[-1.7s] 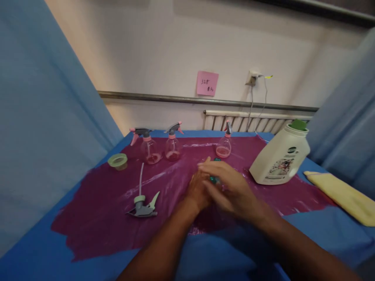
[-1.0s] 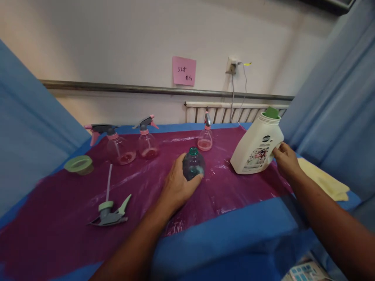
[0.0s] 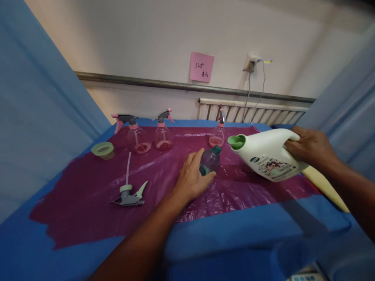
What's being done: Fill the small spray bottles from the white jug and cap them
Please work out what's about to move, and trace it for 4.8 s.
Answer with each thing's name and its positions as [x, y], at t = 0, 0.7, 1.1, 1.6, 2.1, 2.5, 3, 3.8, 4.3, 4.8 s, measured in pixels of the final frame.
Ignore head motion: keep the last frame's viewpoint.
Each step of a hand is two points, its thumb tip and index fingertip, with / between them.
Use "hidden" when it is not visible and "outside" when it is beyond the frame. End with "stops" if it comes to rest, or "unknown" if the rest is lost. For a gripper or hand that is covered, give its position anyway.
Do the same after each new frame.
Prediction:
white jug with green spout: [271, 154] [275, 153] [277, 150] [280, 148] [281, 148] [282, 147] stops
left hand: [212, 172]/[203, 149] [212, 175]/[207, 150] [212, 175]/[208, 150] stops
right hand: [284, 139]/[286, 142] [285, 137]/[288, 135] [289, 133]/[295, 132] [291, 131]/[300, 130] [293, 131]/[303, 130] [294, 130]/[304, 130] [295, 130]/[306, 129] stops

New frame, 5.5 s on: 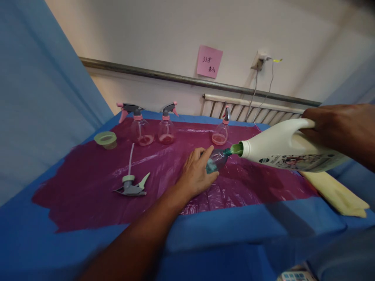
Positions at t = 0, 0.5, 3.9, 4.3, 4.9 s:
grey and green spray head: [131, 188] [131, 188] [130, 201] [198, 106] [247, 108]
left hand: [215, 173]/[214, 148] [215, 173]/[213, 147] [218, 178]/[208, 153] [215, 172]/[207, 152] [214, 171]/[205, 151]
right hand: [302, 129]/[315, 130] [303, 130]/[315, 130] [130, 192]/[129, 195] [190, 121]/[190, 103] [231, 117]/[235, 111]

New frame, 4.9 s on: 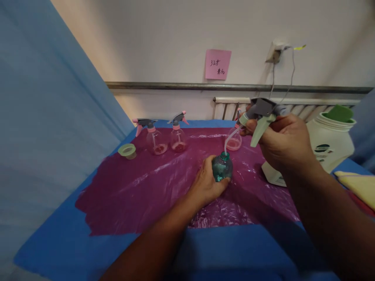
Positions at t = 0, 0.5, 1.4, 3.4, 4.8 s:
grey and green spray head: [261, 114] [232, 148] [227, 152] [224, 148] [232, 146]
right hand: [241, 125]/[247, 117] [224, 158]/[228, 150] [225, 160]/[230, 151] [228, 155]/[227, 137] [229, 158]/[233, 140]

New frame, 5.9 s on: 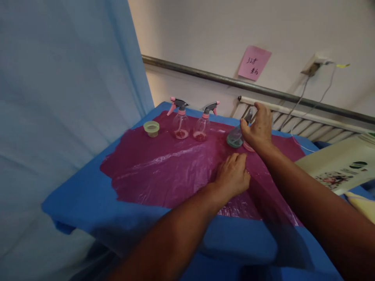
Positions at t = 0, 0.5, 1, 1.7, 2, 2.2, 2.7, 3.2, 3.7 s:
clear pink spray bottle: [202, 130] [201, 131] [223, 128] [244, 161] stops
grey and pink spray head: [210, 109] [210, 110] [245, 102] [259, 141] stops
left hand: [244, 172]/[247, 158] [244, 169]/[243, 161] [245, 166]/[246, 160] [251, 166]/[246, 148] [251, 168]/[245, 150] [252, 167]/[245, 150] [251, 166]/[246, 150] [253, 167]/[246, 150] [255, 169]/[247, 151]
right hand: [241, 121]/[249, 106] [198, 118]/[204, 121] [229, 115]/[231, 113] [248, 154]/[249, 147] [249, 154]/[261, 146] [251, 153]/[263, 141] [253, 154]/[265, 133] stops

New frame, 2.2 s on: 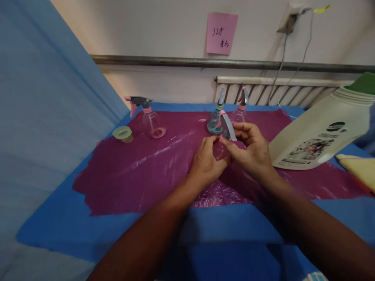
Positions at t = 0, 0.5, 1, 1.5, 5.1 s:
grey and pink spray head: [227, 126] [226, 127] [228, 127] [228, 127] [135, 176]
right hand: [223, 142]/[233, 127] [225, 143]/[233, 118] [223, 143]/[233, 117] [227, 143]/[233, 115] [340, 135]/[336, 133]

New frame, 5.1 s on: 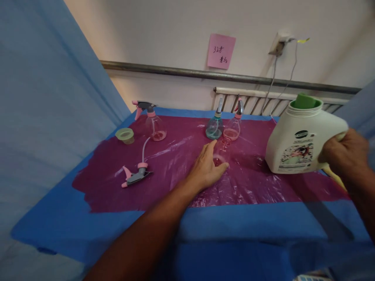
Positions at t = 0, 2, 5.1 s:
right hand: [322, 144]/[319, 143] [318, 120]/[314, 115] unknown

